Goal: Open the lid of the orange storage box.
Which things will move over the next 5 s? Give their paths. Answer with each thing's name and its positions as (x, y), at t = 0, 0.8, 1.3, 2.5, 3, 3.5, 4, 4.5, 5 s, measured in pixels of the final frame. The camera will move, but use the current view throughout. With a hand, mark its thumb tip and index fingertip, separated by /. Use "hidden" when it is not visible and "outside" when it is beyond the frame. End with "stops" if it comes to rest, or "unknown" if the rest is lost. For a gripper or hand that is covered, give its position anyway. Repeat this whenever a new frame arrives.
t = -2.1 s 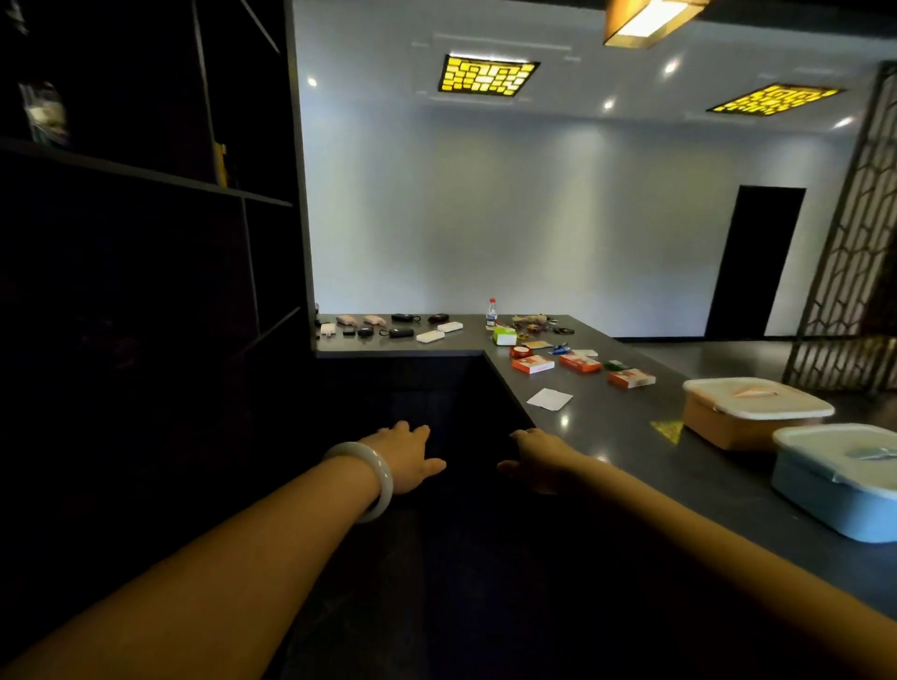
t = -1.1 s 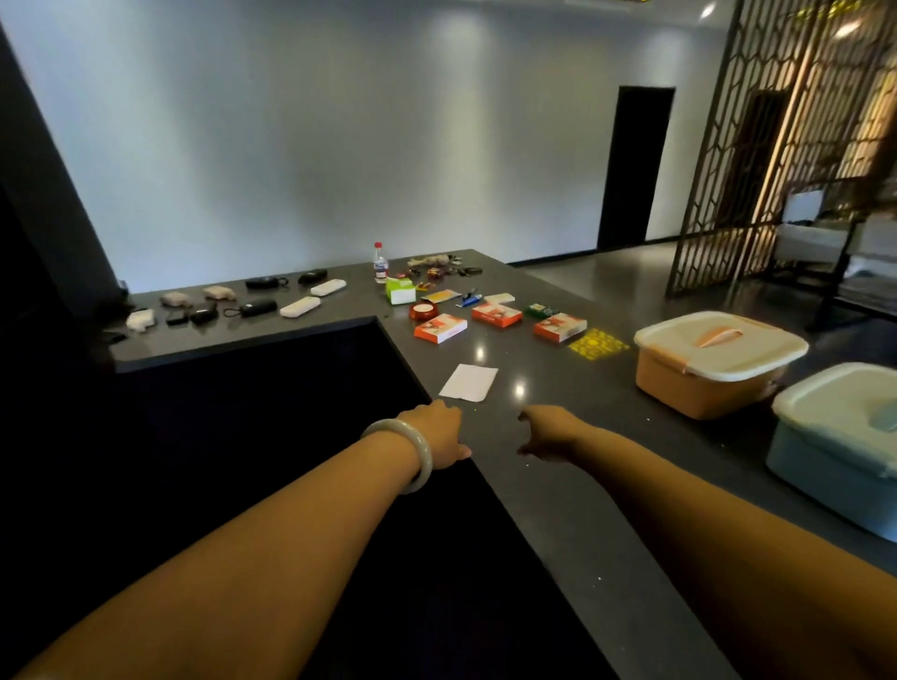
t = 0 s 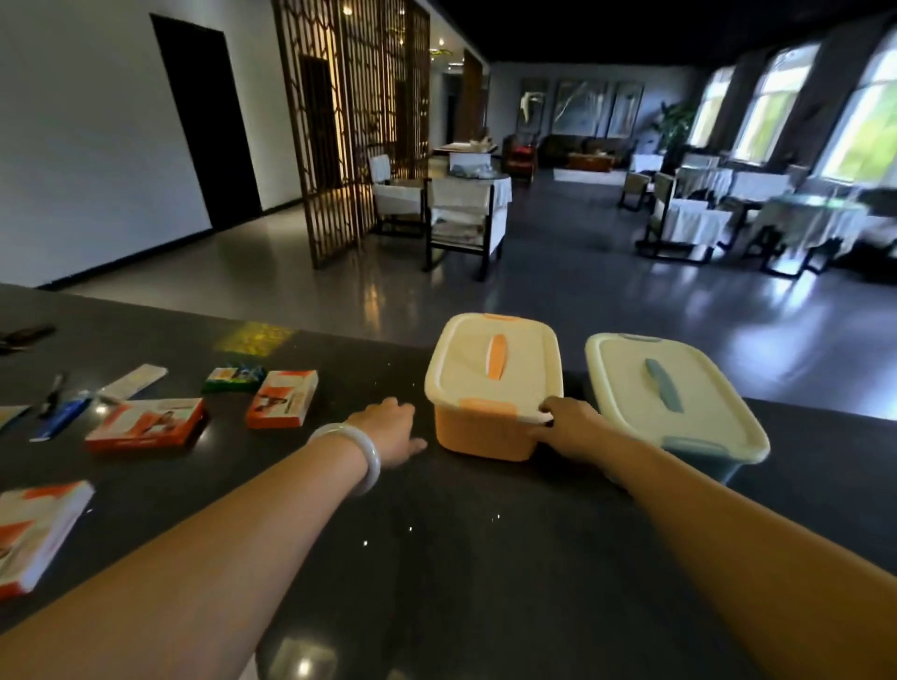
orange storage box: (486, 428) (486, 447) (477, 498) outside outside stops
cream lid with orange handle: (496, 363) (495, 379) (484, 413) (414, 655) (404, 677) stops
left hand: (426, 441)/(414, 414) (453, 357)/(439, 341) (432, 395)/(414, 371) (308, 653)/(297, 572) outside/(353, 611) outside/(355, 609) (368, 618)/(377, 542) (394, 592)/(396, 516) (397, 588)/(398, 515)
right hand: (532, 422)/(538, 417) (548, 361)/(560, 356) (549, 395)/(550, 401) (516, 654)/(536, 618) outside outside (408, 634)/(421, 595) (435, 503)/(436, 485) (449, 486)/(442, 487)

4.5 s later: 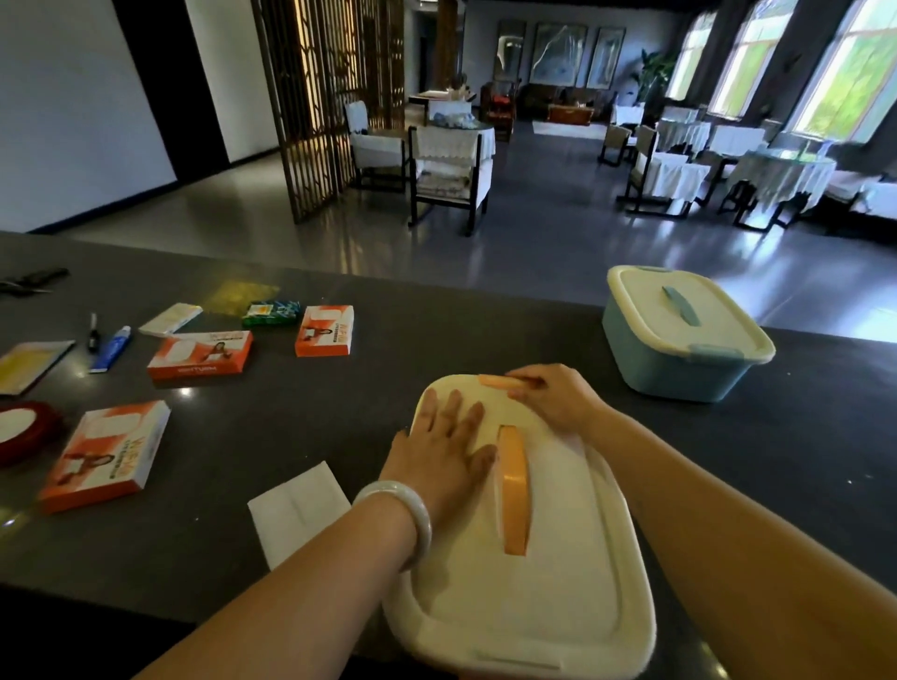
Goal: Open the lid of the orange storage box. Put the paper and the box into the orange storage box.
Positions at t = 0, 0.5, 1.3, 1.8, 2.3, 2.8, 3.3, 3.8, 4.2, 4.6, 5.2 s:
orange storage box: (498, 384) (498, 384) (498, 384) (498, 384) (498, 384) (498, 384) (498, 384) (498, 384) (491, 495) (487, 474) (489, 479)
cream lid with orange handle: (514, 508) (514, 508) (514, 509) (568, 463) (804, 529) (743, 565) (739, 544) stops
left hand: (491, 452)/(480, 398) (492, 449)/(481, 399) (455, 489)/(417, 428) (511, 436)/(458, 373) (762, 507)/(691, 433) (712, 555)/(655, 492) (745, 532)/(699, 470) (492, 470)/(468, 420) (407, 466)/(401, 414) (410, 440)/(404, 394) (322, 447)/(304, 412)
right hand: (507, 391)/(503, 379) (516, 379)/(508, 382) (582, 520)/(608, 488) (641, 473)/(674, 436) (892, 548)/outside (814, 578)/(852, 554) (803, 536)/(840, 507) (588, 504)/(610, 452) (561, 493)/(590, 440) (544, 475)/(585, 419) (471, 420)/(500, 366)

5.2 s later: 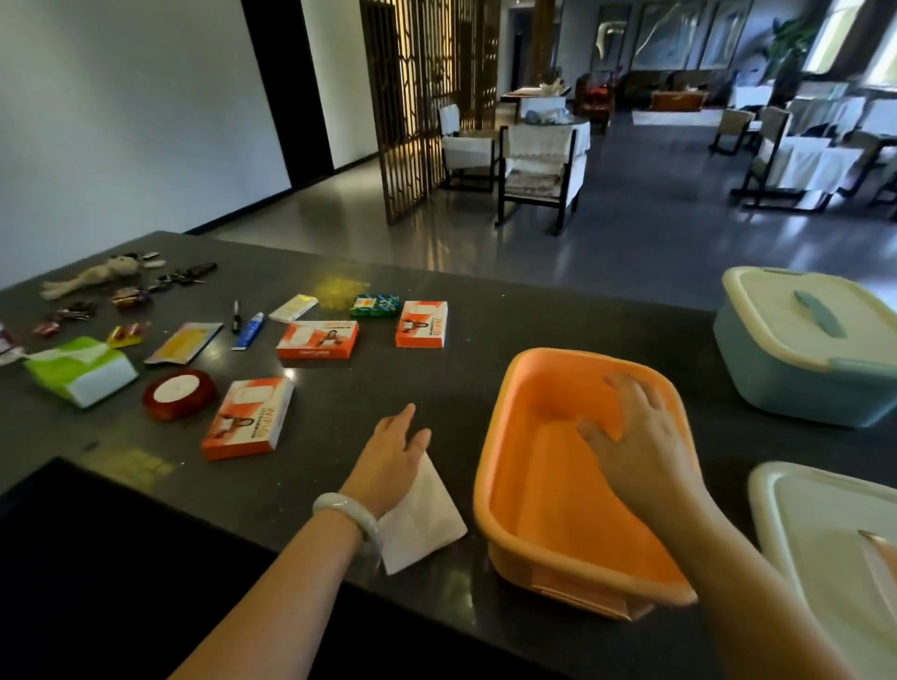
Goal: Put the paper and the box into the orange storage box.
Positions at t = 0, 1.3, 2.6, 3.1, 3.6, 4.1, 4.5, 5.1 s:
white paper sheet: (421, 519) (365, 466) (373, 416) (591, 400) (599, 429) (572, 448) (564, 447) (555, 427)
orange and white WiFi box: (249, 416) (249, 416) (332, 403) (472, 368) (518, 385) (515, 372) (517, 365) (520, 364)
left hand: (427, 430)/(411, 397) (308, 417)/(301, 383) (328, 434)/(307, 374) (478, 407)/(443, 332) (538, 420)/(492, 351) (526, 405)/(489, 339) (527, 404)/(492, 330) (528, 402)/(494, 329)
right hand: (578, 417)/(609, 366) (388, 455)/(411, 438) (422, 417)/(438, 404) (638, 406)/(648, 391) (607, 419)/(600, 407) (592, 441)/(583, 423) (592, 433)/(589, 423) (602, 400)/(594, 396)

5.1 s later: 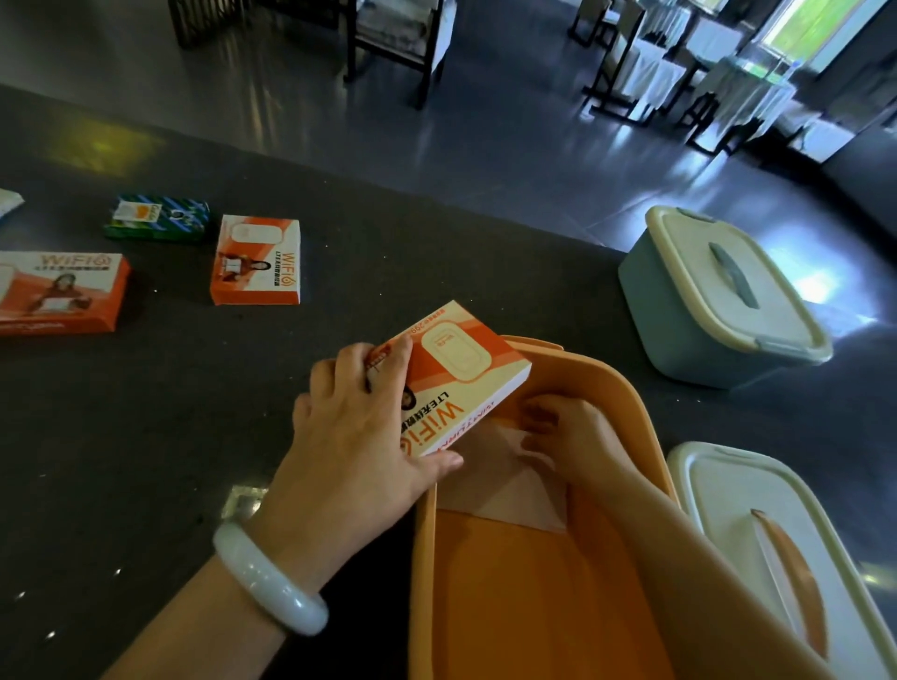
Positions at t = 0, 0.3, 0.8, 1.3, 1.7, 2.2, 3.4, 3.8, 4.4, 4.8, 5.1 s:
white paper sheet: (502, 480) (490, 475) (493, 469) (529, 519) (529, 519) (529, 519) hidden hidden hidden hidden hidden
orange and white WiFi box: (446, 377) (446, 377) (446, 376) (459, 372) (514, 372) (522, 424) (485, 443) (486, 443) (484, 442) (482, 437) (477, 451)
left hand: (466, 451)/(404, 321) (466, 451)/(406, 322) (464, 454)/(407, 325) (483, 446)/(427, 312) (545, 474)/(509, 326) (513, 393)/(511, 333) (457, 408)/(439, 347) (455, 408)/(437, 348) (452, 408)/(435, 349) (452, 405)/(436, 345) (445, 396)/(406, 343)
right hand: (538, 400)/(527, 393) (516, 503)/(511, 444) (530, 497)/(512, 440) (530, 433)/(524, 408) (541, 426)/(533, 400) (588, 413)/(569, 382) (514, 484)/(517, 400) (508, 450)/(507, 401) (507, 464)/(516, 402) (521, 509)/(510, 408) (539, 430)/(531, 397)

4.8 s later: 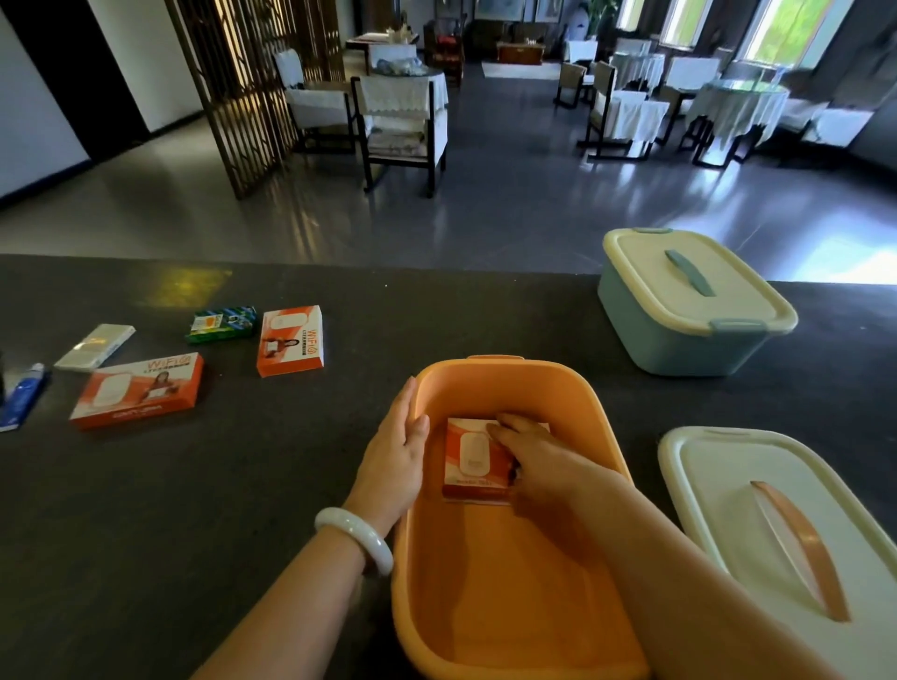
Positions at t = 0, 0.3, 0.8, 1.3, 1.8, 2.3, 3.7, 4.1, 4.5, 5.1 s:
orange and white WiFi box: (493, 458) (502, 482) stops
orange and white WiFi box: (139, 388) (139, 388) (139, 388) (139, 388) (144, 388) (152, 408) (418, 364) (423, 373) stops
orange and white WiFi box: (290, 341) (290, 341) (290, 341) (290, 341) (275, 359) (251, 369) (496, 451) (503, 452) (499, 452) (501, 459)
left hand: (422, 410)/(408, 369) (413, 402)/(386, 372) (247, 444)/(249, 430) (171, 417)/(165, 380) (171, 405)/(154, 343) (156, 438)/(164, 367) (443, 389)/(393, 334) (448, 394)/(402, 344) stops
right hand: (513, 502)/(492, 417) (502, 424)/(494, 399) (315, 385)/(307, 360) (236, 362)/(296, 319) (263, 387)/(295, 320) (247, 398)/(290, 333) (497, 480)/(494, 383) (506, 478)/(488, 399) stops

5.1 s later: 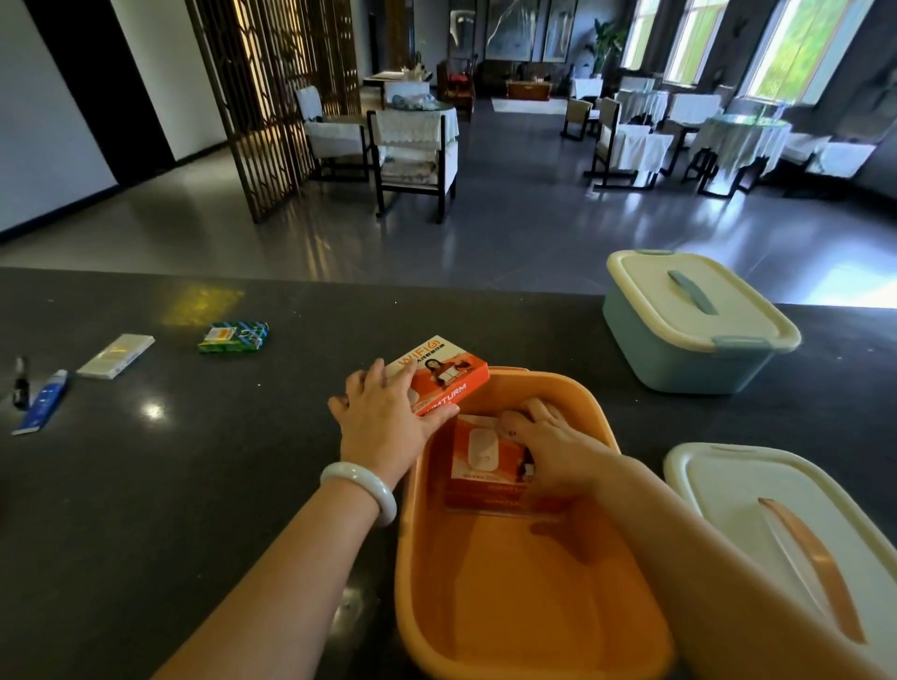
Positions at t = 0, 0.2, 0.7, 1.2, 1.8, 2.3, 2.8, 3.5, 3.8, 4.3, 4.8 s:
orange and white WiFi box: (432, 379) (443, 372) (516, 420) (518, 439) (522, 442) (522, 444) (524, 444) (513, 440) stops
orange and white WiFi box: (505, 457) (546, 475) stops
left hand: (454, 402)/(410, 352) (461, 400)/(417, 340) (529, 461)/(513, 384) (497, 446)/(517, 398) (499, 457)/(522, 404) (482, 451)/(513, 404) (487, 457)/(515, 406) (438, 427)/(436, 387) (434, 424)/(432, 387) (430, 425)/(427, 384) (429, 422)/(425, 382)
right hand: (514, 485)/(493, 408) (525, 433)/(528, 361) (575, 415)/(581, 375) (580, 412)/(584, 376) (579, 413)/(583, 376) (580, 410)/(582, 375) (578, 411)/(582, 375) (578, 416)/(581, 376) (561, 414)/(557, 377) (529, 506)/(518, 506) (552, 515)/(511, 493)

